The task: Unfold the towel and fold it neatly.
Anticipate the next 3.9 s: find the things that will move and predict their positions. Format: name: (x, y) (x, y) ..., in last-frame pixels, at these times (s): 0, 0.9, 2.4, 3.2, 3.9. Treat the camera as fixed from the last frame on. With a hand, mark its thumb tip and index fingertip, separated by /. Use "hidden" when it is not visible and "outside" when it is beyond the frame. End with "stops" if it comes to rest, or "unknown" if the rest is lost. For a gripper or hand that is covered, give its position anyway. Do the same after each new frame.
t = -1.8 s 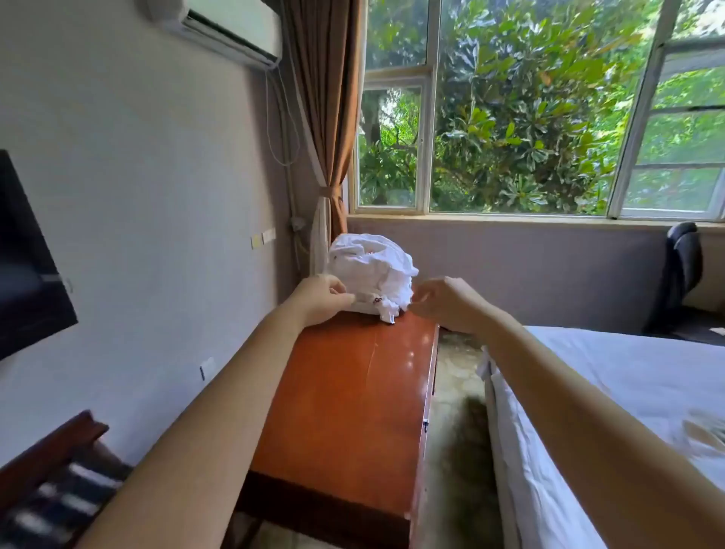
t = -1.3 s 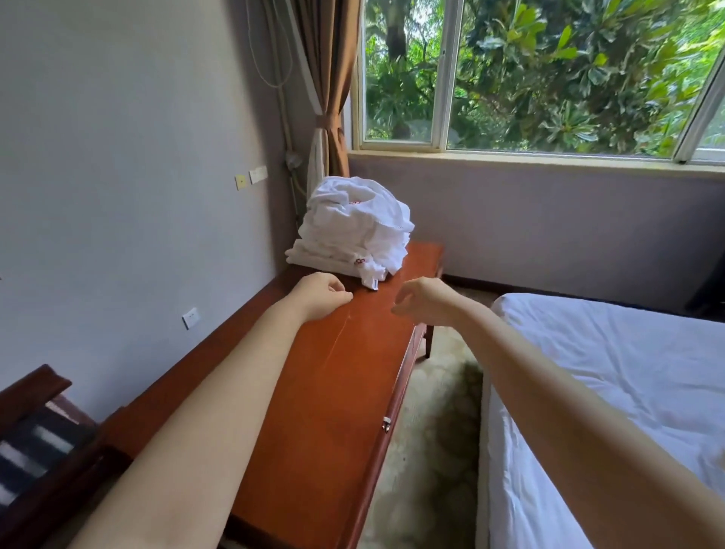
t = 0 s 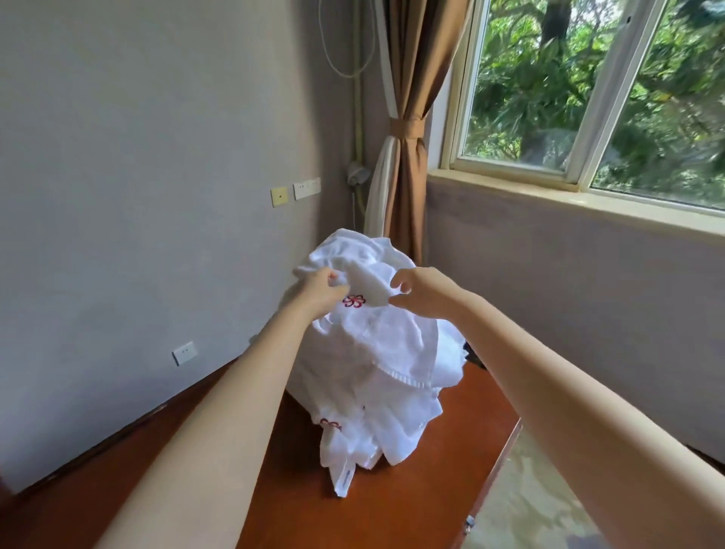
bunch of crumpled white towels: (374, 340) (391, 323) (216, 532) (249, 431) (385, 337)
left hand: (344, 287)/(339, 279) (364, 272)/(328, 277) (185, 451)/(168, 472) (359, 298)/(339, 302) (365, 306)/(337, 323)
right hand: (389, 297)/(391, 283) (390, 274)/(391, 255) (210, 446)/(206, 427) (386, 288)/(387, 272) (392, 291)/(394, 289)

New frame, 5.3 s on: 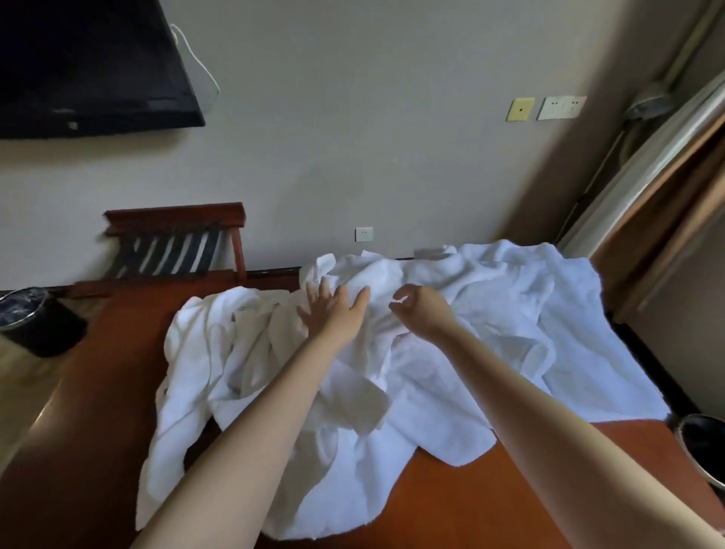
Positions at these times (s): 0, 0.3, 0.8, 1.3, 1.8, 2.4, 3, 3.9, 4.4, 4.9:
bunch of crumpled white towels: (351, 374) (391, 349) (427, 337) (452, 339) (416, 311) (358, 360) (372, 354) (335, 349) (321, 368) (339, 359)
left hand: (362, 289)/(347, 291) (479, 276)/(458, 270) (508, 332)/(468, 286) (475, 290)/(460, 276) (446, 185)/(438, 174) (392, 269)/(374, 261) (413, 280)/(391, 273) (296, 227)/(288, 227) (295, 234)/(297, 236) (404, 259)/(383, 275)
right hand: (392, 302)/(394, 298) (506, 285)/(507, 270) (554, 327)/(586, 300) (552, 311)/(565, 286) (474, 237)/(468, 213) (399, 315)/(402, 315) (442, 313)/(472, 307) (354, 286)/(358, 268) (384, 264)/(406, 245) (429, 293)/(405, 303)

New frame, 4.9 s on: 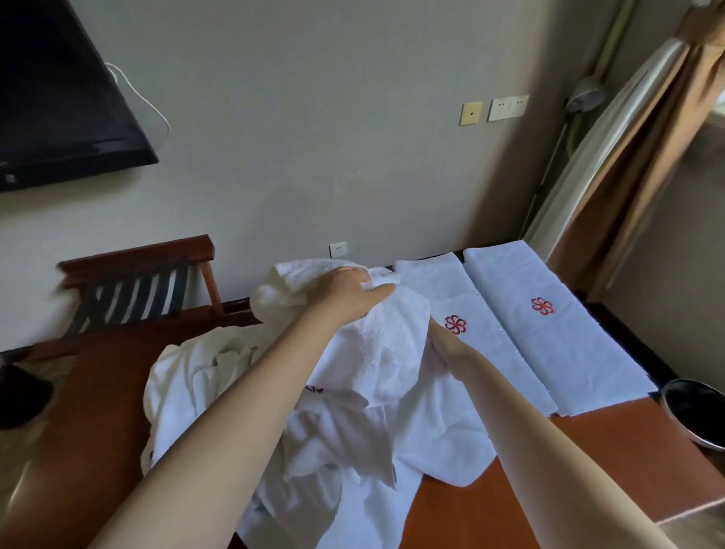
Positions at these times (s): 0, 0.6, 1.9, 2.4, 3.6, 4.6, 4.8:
white hand towel with red flower logo: hidden hidden hidden hidden (180, 495) (210, 424) (197, 436)
bunch of crumpled white towels: (334, 391) (316, 409) (293, 408) (229, 415) (275, 418) (363, 383) (363, 383)
left hand: (387, 282)/(368, 301) (356, 306)/(343, 321) (175, 418)/(159, 403) (88, 315)/(76, 311) (194, 316)/(184, 343) (259, 409)/(241, 385) (225, 400)/(220, 397)
right hand: (416, 310)/(393, 323) (400, 298)/(386, 312) (177, 410)/(192, 373) (84, 398)/(138, 310) (237, 310)/(255, 296) (252, 457)/(249, 425) (239, 444)/(250, 415)

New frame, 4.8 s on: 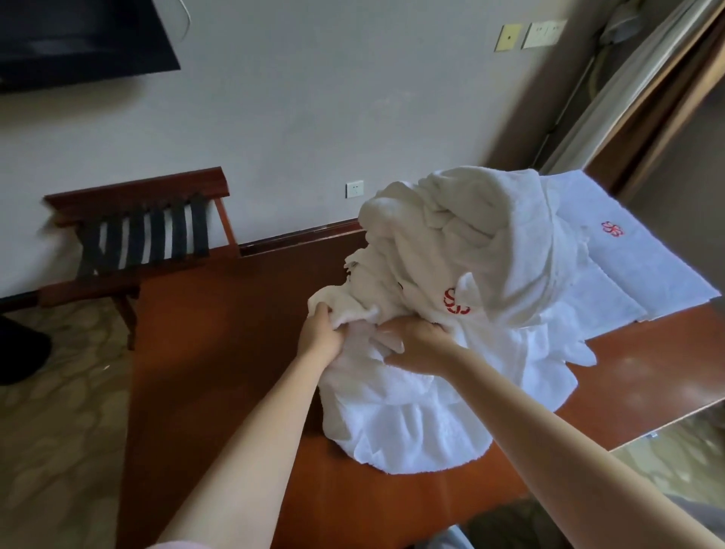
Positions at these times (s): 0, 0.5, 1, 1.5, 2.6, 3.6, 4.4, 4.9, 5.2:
white hand towel with red flower logo: (357, 345) (280, 376) (199, 403) (180, 439) (228, 434) (203, 410) (218, 324) (237, 376) (237, 376)
left hand: (341, 320)/(332, 318) (292, 279)/(275, 291) (172, 275)/(161, 321) (168, 330)/(174, 315) (178, 339)/(179, 334) (57, 309)/(78, 309) (134, 224)/(125, 202) (174, 302)/(175, 296) (159, 368)/(154, 370)
right hand: (384, 354)/(380, 330) (332, 335)/(342, 296) (242, 279)/(285, 290) (291, 309)/(293, 329) (251, 361)/(258, 358) (256, 282)/(267, 288) (252, 207)/(255, 196) (232, 292)/(235, 289) (207, 367)/(211, 364)

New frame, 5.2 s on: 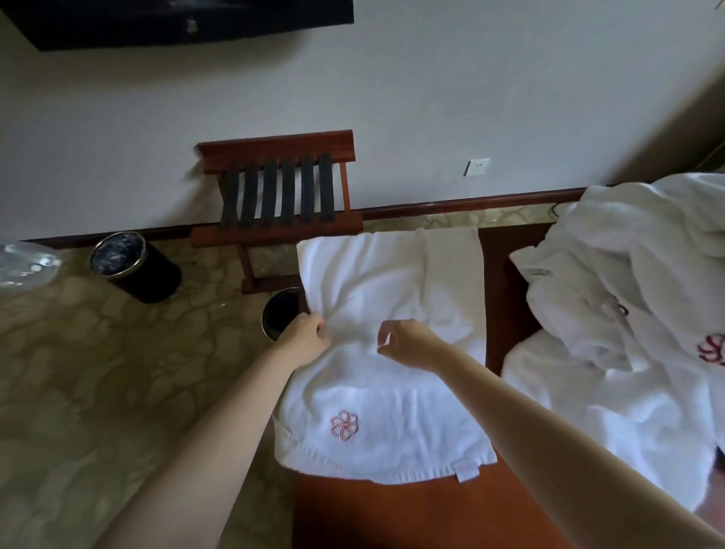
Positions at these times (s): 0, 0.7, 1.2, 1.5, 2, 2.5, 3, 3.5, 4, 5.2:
white hand towel with red flower logo: (387, 357) (388, 352) (400, 369) (412, 394) (404, 433) (411, 435) (408, 417) (392, 323) (392, 319) (395, 358)
left hand: (328, 336)/(323, 336) (313, 475)/(305, 461) (313, 463)/(315, 462) (310, 480)/(315, 478) outside outside (270, 404)/(274, 414) (268, 230)/(271, 250) (319, 258)/(317, 268) (313, 259)/(315, 265)
right hand: (380, 347)/(381, 344) (384, 468)/(385, 465) (433, 504)/(446, 473) (457, 502)/(503, 506) outside outside (567, 409)/(555, 401) (523, 217)/(519, 224) (454, 254)/(450, 256) (452, 250)/(460, 254)

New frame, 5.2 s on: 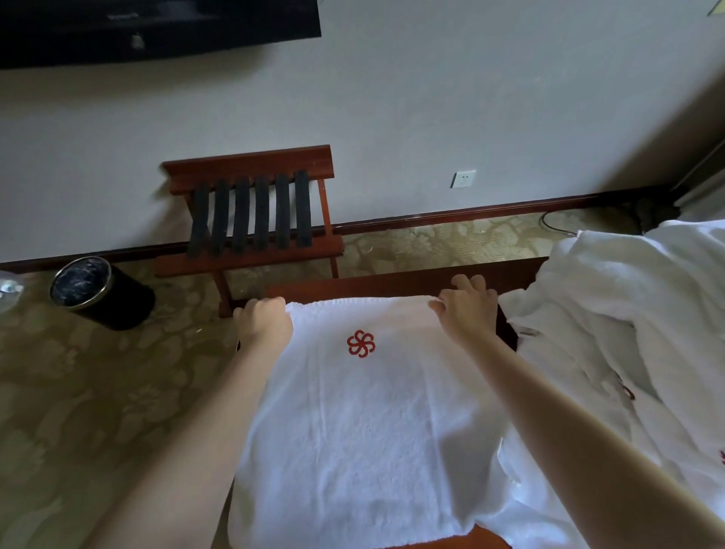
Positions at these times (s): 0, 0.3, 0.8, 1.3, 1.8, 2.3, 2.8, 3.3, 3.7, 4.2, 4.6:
white hand towel with red flower logo: (372, 419) (375, 410) (371, 423) (373, 408) (372, 411) (372, 411) (373, 412) (367, 424) (366, 420) (338, 242) (328, 304)
left hand: (276, 311)/(277, 319) (284, 317)/(272, 315) (288, 320)/(275, 337) (280, 309)/(271, 322) (279, 321)/(272, 326) (289, 327)/(287, 326) (301, 322)/(299, 311) (267, 330)/(280, 326) (244, 308)/(238, 303) (165, 191)/(150, 203) (165, 180)/(152, 199)
right hand: (432, 298)/(442, 300) (438, 303)/(447, 295) (454, 300)/(461, 314) (453, 295)/(460, 302) (449, 306)/(460, 307) (434, 304)/(436, 301) (405, 311)/(408, 297) (419, 310)/(426, 308) (441, 291)/(454, 291) (487, 160)/(507, 177) (474, 189)/(496, 193)

